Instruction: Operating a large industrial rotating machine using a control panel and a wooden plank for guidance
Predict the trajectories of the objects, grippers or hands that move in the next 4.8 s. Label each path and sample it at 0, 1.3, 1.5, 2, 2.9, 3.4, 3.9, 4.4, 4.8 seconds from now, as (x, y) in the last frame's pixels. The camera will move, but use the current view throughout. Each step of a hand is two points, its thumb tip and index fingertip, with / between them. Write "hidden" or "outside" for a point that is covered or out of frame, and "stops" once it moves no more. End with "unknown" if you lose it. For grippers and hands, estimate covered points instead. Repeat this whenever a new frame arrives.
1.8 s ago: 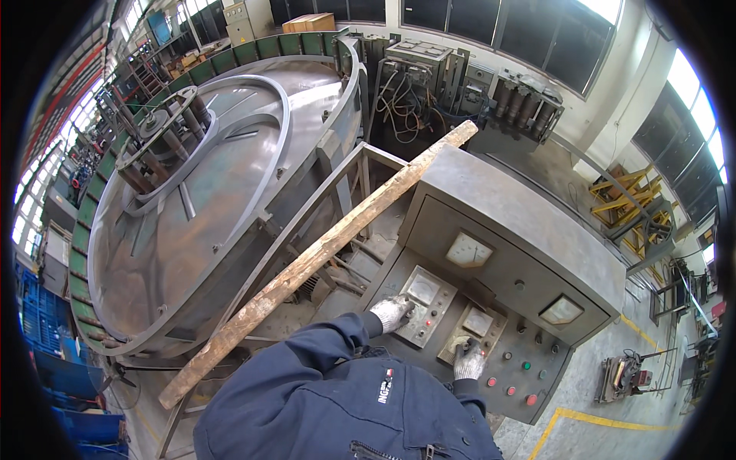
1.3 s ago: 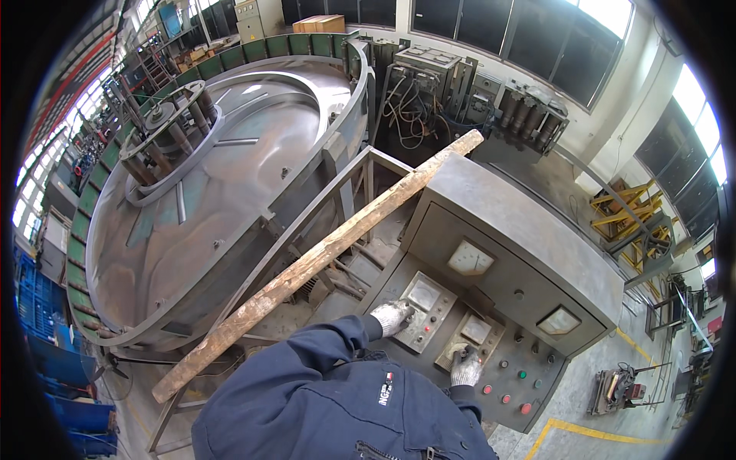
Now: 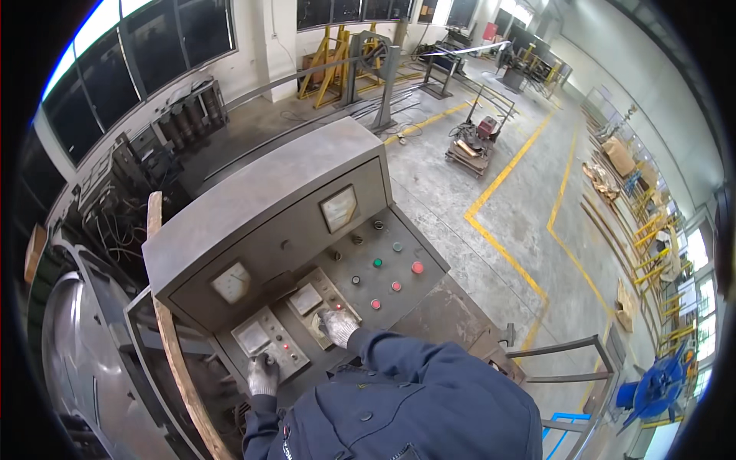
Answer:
black rotary knob on grey meter module: (269, 361) (283, 347) (282, 348) (275, 347) (277, 349) (276, 349) (277, 352) (273, 358) (272, 358)
black rotary knob on beige meter module: (324, 322) (341, 306) (341, 305) (333, 309) (334, 309) (333, 308) (333, 310) stops
left hand: (270, 363)/(266, 357) (287, 354)/(279, 346) (286, 353)/(279, 347) (281, 355)/(273, 349) (283, 354)/(277, 348) (282, 353)/(276, 349) (280, 354)/(275, 347) (276, 362)/(266, 353) (276, 361)/(268, 351)
right hand: (323, 325)/(323, 319) (336, 312)/(337, 299) (336, 311)/(336, 298) (332, 316)/(330, 301) stops

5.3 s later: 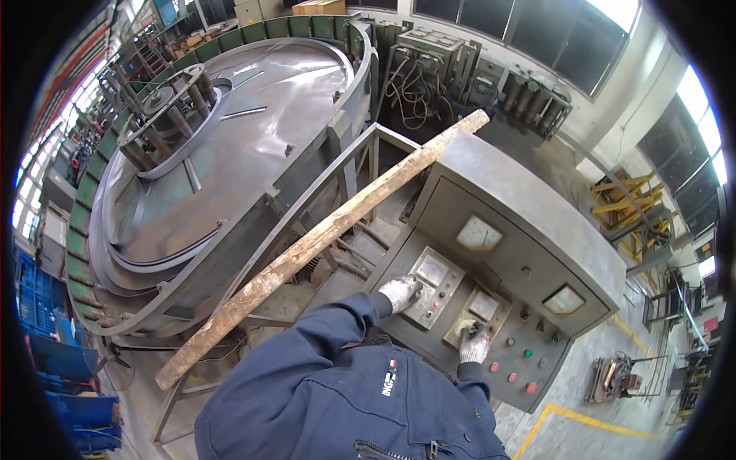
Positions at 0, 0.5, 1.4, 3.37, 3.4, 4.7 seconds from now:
left hand: (417, 296)/(417, 291) (416, 297)/(418, 289) (416, 298)/(419, 290) (409, 298)/(412, 286) (407, 298)/(409, 286) (292, 257)/(284, 228)
right hand: (466, 329)/(477, 324) (466, 328)/(477, 323) (466, 329)/(477, 323) (466, 332)/(479, 325) (466, 335)/(480, 327) (449, 357)/(459, 353)

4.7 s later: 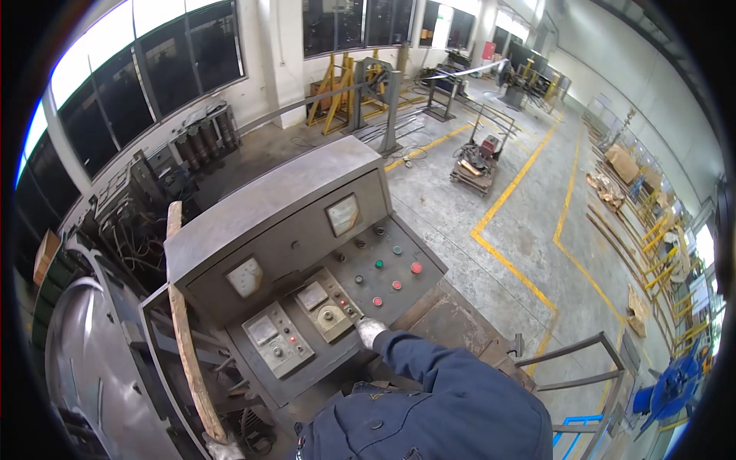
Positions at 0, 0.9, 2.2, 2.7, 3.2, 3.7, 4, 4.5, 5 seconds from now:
right hand: (361, 337)/(361, 327) (375, 336)/(376, 315) stops

